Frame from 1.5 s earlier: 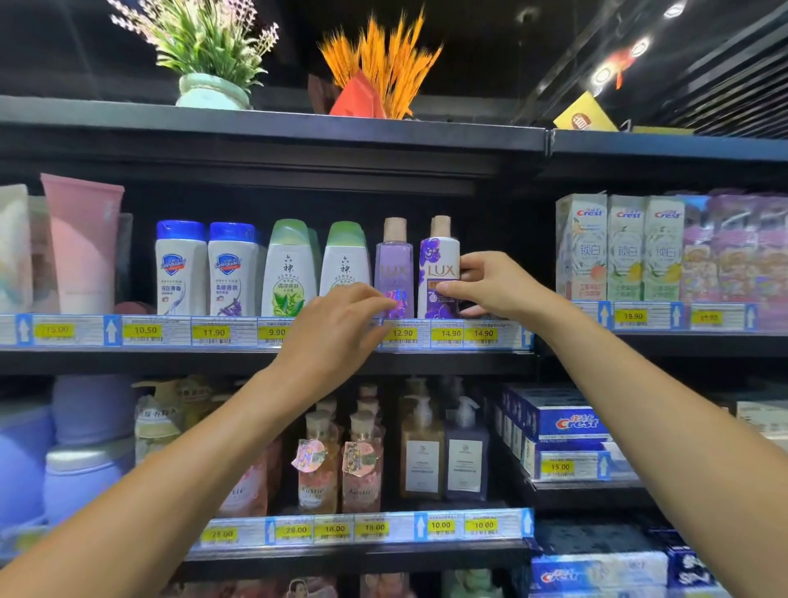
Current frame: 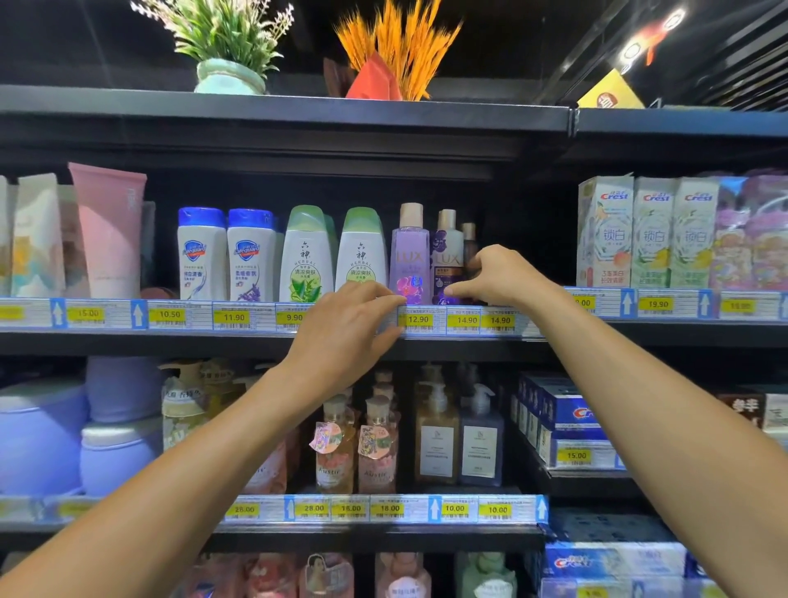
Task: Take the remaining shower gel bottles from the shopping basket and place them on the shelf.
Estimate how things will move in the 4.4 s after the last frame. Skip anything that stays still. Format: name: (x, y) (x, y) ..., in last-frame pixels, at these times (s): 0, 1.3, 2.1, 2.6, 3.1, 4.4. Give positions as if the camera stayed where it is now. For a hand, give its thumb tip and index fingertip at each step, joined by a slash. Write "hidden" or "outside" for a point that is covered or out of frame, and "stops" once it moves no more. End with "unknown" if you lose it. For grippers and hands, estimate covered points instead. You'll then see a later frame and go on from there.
left hand: (400, 326)/(400, 295) outside outside outside outside outside
right hand: (442, 290)/(465, 286) outside outside outside outside outside

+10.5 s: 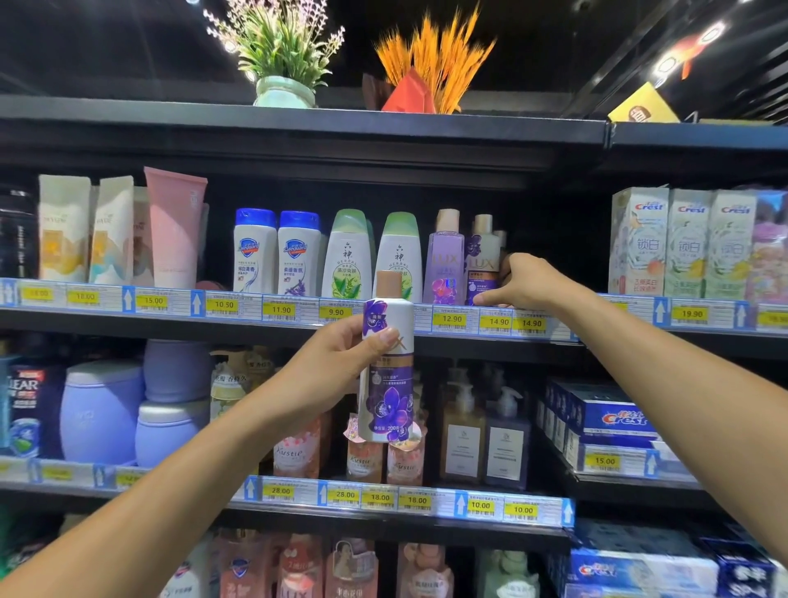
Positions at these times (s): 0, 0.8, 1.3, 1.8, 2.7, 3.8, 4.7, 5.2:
white and purple LUX bottle: (388, 359) (487, 248) (507, 221) (488, 256) (487, 260) (483, 260) hidden hidden
left hand: (392, 329)/(401, 331) (491, 225)/(499, 223) (479, 275)/(459, 225) (447, 351)/(444, 302) (441, 356)/(440, 302) (437, 363)/(440, 308) outside outside
right hand: (471, 301)/(489, 282) (483, 280)/(477, 257) (495, 247)/(494, 223) (477, 283)/(492, 260) (477, 298)/(492, 278) (480, 299)/(500, 277) outside outside

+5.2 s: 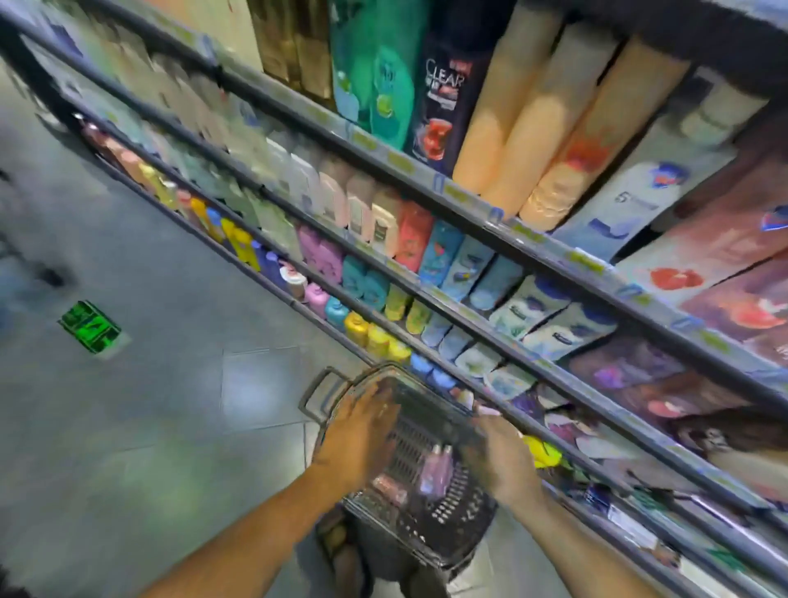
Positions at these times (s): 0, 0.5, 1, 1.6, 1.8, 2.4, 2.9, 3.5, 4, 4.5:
pink LUX bottle: (443, 472) (443, 472) (443, 472) (440, 466) (420, 461) (390, 459) (377, 455) (379, 447) (372, 388) (386, 231)
pink LUX bottle: (430, 471) (430, 471) (430, 471) (430, 471) (430, 471) (430, 471) (429, 472) (420, 451) (427, 389) (495, 228)
left hand: (394, 447)/(398, 409) (397, 467)/(393, 445) (398, 463)/(391, 445) (393, 462)/(390, 449) (391, 455)/(391, 448) (386, 439)/(390, 442) (376, 438)/(379, 438) (377, 433)/(381, 430) (370, 371)/(373, 361) (384, 201)/(396, 185)
right hand: (463, 450)/(467, 430) (433, 474)/(438, 458) (430, 478)/(437, 478) (436, 474)/(439, 472) (423, 468)/(419, 460) (406, 459)/(399, 457) (419, 466)/(438, 469) (408, 452)/(421, 444) (426, 394)/(433, 381) (489, 239)/(507, 194)

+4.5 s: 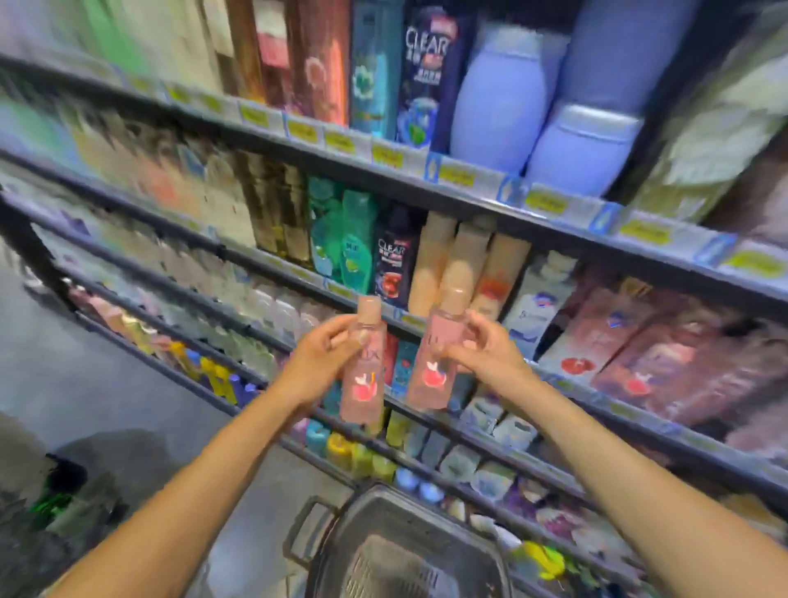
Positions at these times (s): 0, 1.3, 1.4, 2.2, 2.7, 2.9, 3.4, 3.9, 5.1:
pink LUX bottle: (438, 351) hidden hidden hidden outside outside outside outside hidden

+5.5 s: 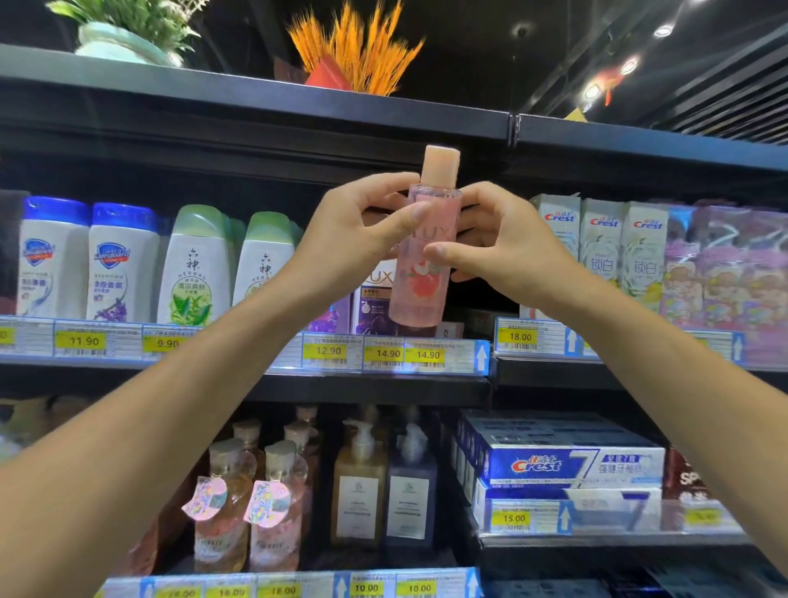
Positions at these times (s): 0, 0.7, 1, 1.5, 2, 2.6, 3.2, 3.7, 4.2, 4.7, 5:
pink LUX bottle: (426, 239) (426, 283) (426, 283) (420, 284) (423, 284) (420, 293) hidden hidden hidden hidden hidden
left hand: (420, 205)/(422, 176) (381, 310)/(380, 298) (386, 317)/(379, 311) (384, 331)/(377, 318) (380, 339)/(372, 326) (249, 474)/(241, 404) outside outside unknown
right hand: (428, 252)/(439, 209) (423, 298)/(434, 277) (419, 319)/(436, 285) (411, 318)/(432, 287) (416, 312)/(445, 285) (314, 478)/(312, 439) outside outside outside outside unknown

